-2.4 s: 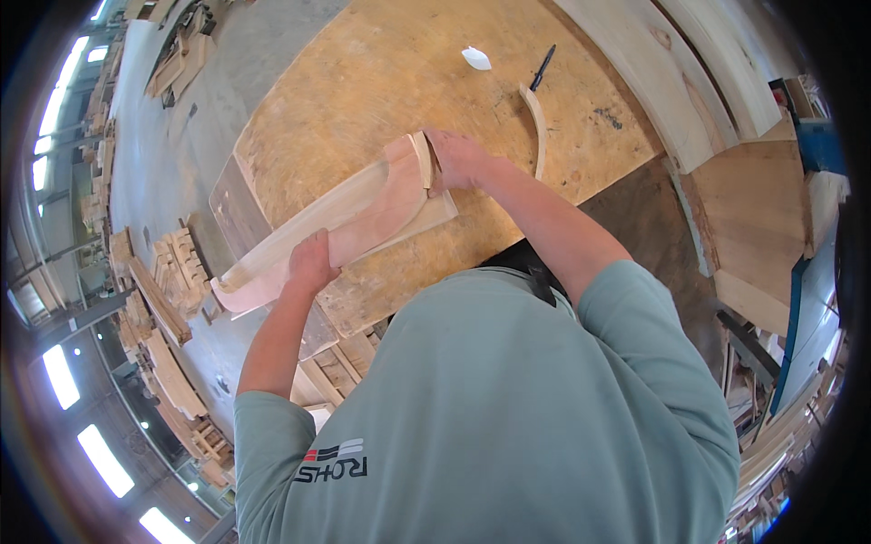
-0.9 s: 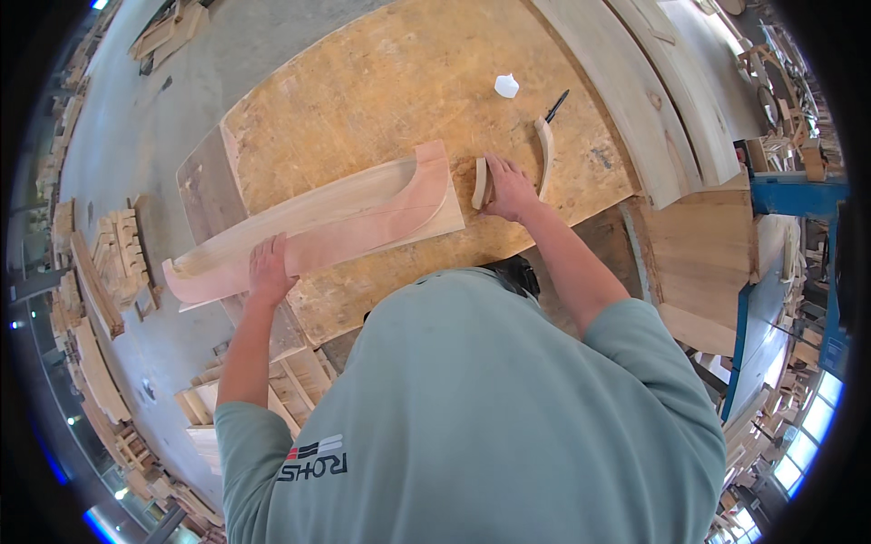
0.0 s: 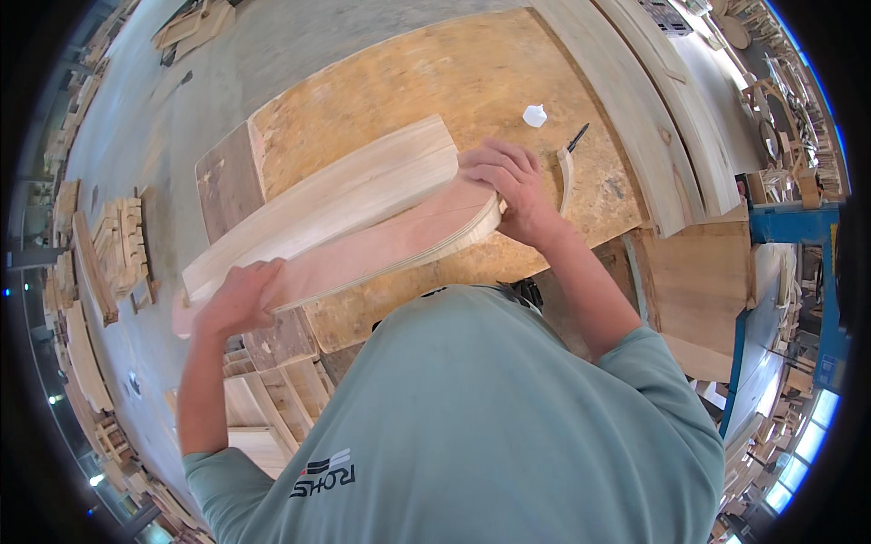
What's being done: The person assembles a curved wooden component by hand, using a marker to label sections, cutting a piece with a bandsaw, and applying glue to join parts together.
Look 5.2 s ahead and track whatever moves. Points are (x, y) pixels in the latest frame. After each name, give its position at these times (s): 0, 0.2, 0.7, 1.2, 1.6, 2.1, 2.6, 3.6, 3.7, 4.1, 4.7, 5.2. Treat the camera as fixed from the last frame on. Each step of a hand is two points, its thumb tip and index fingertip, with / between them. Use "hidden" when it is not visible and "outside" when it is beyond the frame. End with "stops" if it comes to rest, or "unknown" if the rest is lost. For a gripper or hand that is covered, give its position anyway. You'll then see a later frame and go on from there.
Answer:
long curved plywood form with edge strips: (347, 260) (348, 284) (354, 271) (350, 268) (340, 277) stops
short curved wooden block: (506, 198) (508, 196) (508, 196) (508, 196) (500, 202) (495, 233) (501, 229) (492, 235) (492, 234) (488, 231) stops
left hand: (272, 318)/(278, 268) (278, 332)/(271, 319) (330, 282)/(322, 278) (333, 270)/(327, 263) (456, 280)/(450, 274) (495, 246)/(488, 241) (496, 248)/(484, 241) (488, 241)/(486, 245) (487, 240)/(485, 244) (484, 240)/(481, 245) (454, 226)/(461, 208) (454, 227)/(470, 215)
right hand: (474, 209)/(470, 174) (475, 243)/(481, 230) (465, 234)/(489, 236) (496, 213)/(511, 209) (502, 191)/(503, 180) (498, 261)/(505, 245) (505, 257)/(508, 240) (499, 269)/(495, 230) (498, 268)/(493, 229) (495, 265)/(489, 231) (490, 262)/(487, 234) (489, 265)/(489, 240)

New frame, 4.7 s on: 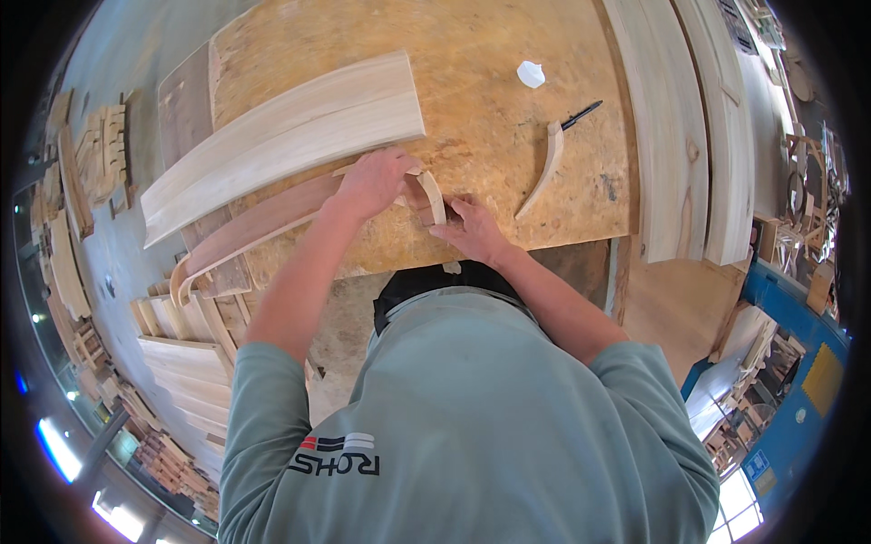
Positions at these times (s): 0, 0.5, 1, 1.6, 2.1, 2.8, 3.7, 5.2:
black marker pen: (581, 114) (581, 114) (581, 114) (581, 114) (581, 114) (581, 114) (581, 114) (589, 132)
left hand: (402, 184)/(415, 165) (404, 184)/(426, 173) (406, 186)/(425, 175) (411, 184)/(425, 177) (411, 186)/(425, 177) (407, 185)/(422, 175) (403, 179)/(413, 167) (441, 199)/(436, 227)
right hand: (435, 233)/(442, 197) (432, 237)/(442, 205) (437, 237)/(446, 207) (439, 235)/(443, 221) (443, 232)/(441, 217) (443, 234)/(442, 220) (439, 220)/(436, 215) (576, 120)/(574, 130)

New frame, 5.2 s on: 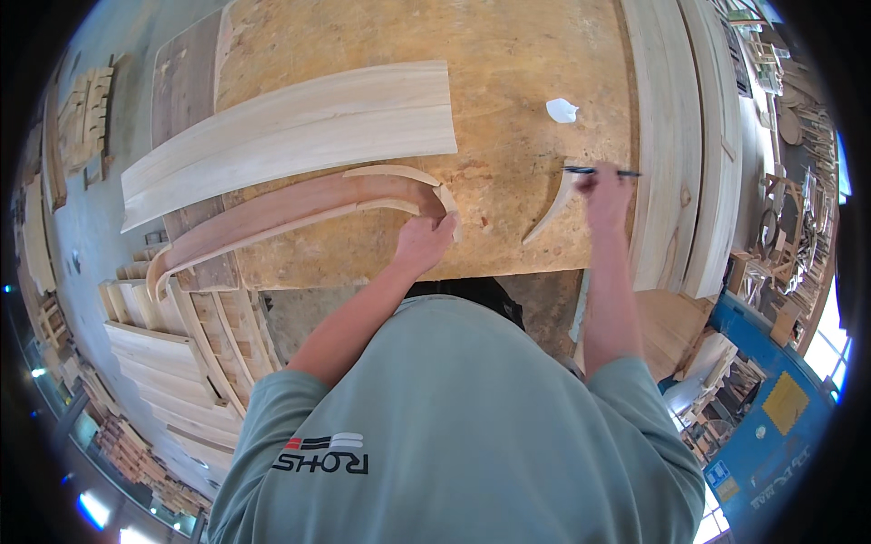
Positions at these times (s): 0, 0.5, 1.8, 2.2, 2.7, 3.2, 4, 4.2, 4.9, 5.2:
short curved wooden block: (449, 207) (448, 207) (449, 209) (445, 205) (445, 205) (448, 208) (446, 204) (448, 199) (604, 336) (618, 404)
black marker pen: (602, 171) (503, 197) (487, 206) (474, 206) (472, 206) (474, 205) (509, 169) (507, 186) stops
left hand: (456, 216)/(444, 242) (451, 214)/(442, 233) (453, 213)/(447, 225) (453, 214)/(446, 226) (450, 215)/(446, 224) (455, 212)/(449, 226) (452, 212)/(446, 221) (455, 218)/(457, 227) (582, 348)/(585, 337) (601, 410)/(600, 400)
right hand: (594, 160)/(589, 168) (492, 194)/(485, 199) (470, 193)/(460, 184) (454, 198)/(452, 189) (452, 200)/(450, 192) (451, 200)/(450, 191) (497, 199)/(493, 179) (462, 223)/(461, 210) (596, 352)/(604, 345) (611, 415)/(614, 412)

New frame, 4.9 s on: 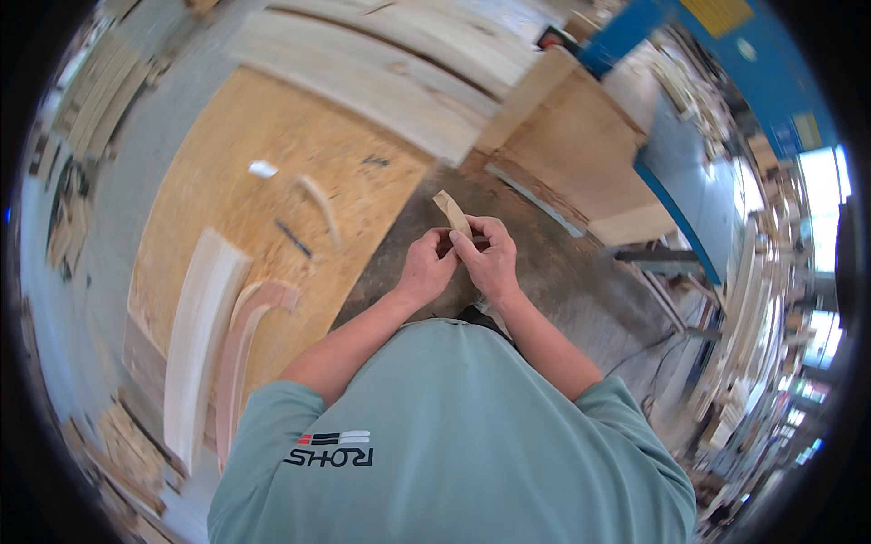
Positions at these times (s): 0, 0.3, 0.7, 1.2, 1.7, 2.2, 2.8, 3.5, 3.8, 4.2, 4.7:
short curved wooden block: (453, 216) (600, 226) (672, 248) (698, 208) (700, 184) (699, 172) stops
left hand: (457, 246)/(454, 236) (595, 250)/(585, 245) (666, 266)/(657, 261) (695, 224)/(699, 222) (701, 208)/(703, 200) (705, 197)/(705, 189) stops
right hand: (455, 235)/(462, 220) (603, 242)/(607, 235) (676, 256)/(675, 258) (698, 212)/(696, 214) (701, 189)/(699, 188) (700, 176)/(699, 179) stops

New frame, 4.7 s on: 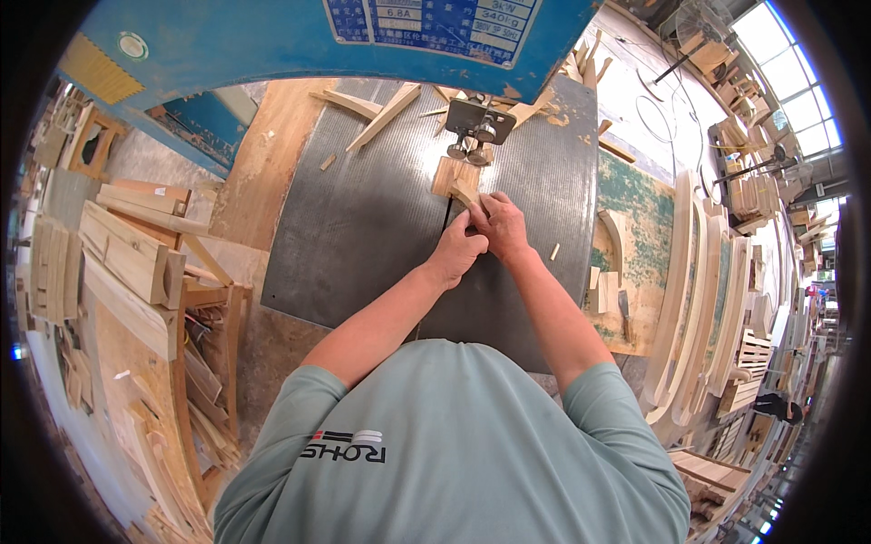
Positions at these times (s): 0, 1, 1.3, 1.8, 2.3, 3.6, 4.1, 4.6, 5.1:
short curved wooden block: (467, 197) (466, 197) (459, 225) (436, 212) (439, 202) (330, 293) (246, 418) (204, 442) (163, 433)
left hand: (483, 243)/(491, 217) (482, 241)/(490, 219) (458, 266)/(456, 242) (427, 224)/(430, 211) (427, 214)/(429, 200) (331, 330)/(319, 312) (238, 423)/(229, 410) (203, 446)/(203, 447) (163, 442)/(161, 444)
right hand: (471, 204)/(480, 206) (472, 203)/(479, 205) (456, 236)/(459, 242) (433, 219)/(427, 227) (433, 208)/(428, 216) (329, 323)/(332, 303) (252, 422)/(253, 415) (202, 440)/(206, 435) (169, 433)/(171, 429)

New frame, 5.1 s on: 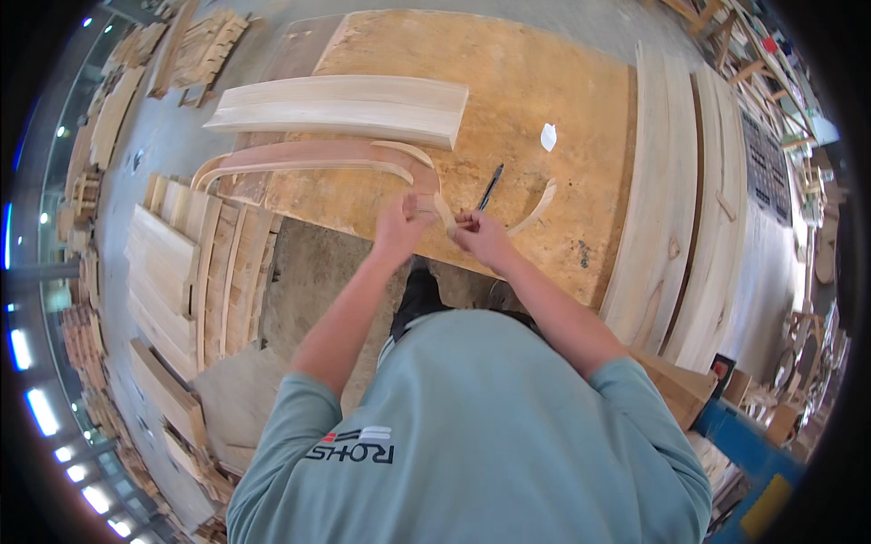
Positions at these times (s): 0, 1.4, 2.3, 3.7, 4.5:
short curved wooden block: (445, 214) (435, 198) (432, 199) (429, 197) (444, 200)
left hand: (430, 217)/(416, 197) (419, 178)/(435, 174) (417, 178)/(432, 176) (418, 172)/(432, 174) (438, 181)/(446, 183)
right hand: (449, 234)/(452, 227) (428, 217)/(440, 215) (425, 218)/(436, 217) (420, 215)/(429, 219) (435, 216)/(441, 224)

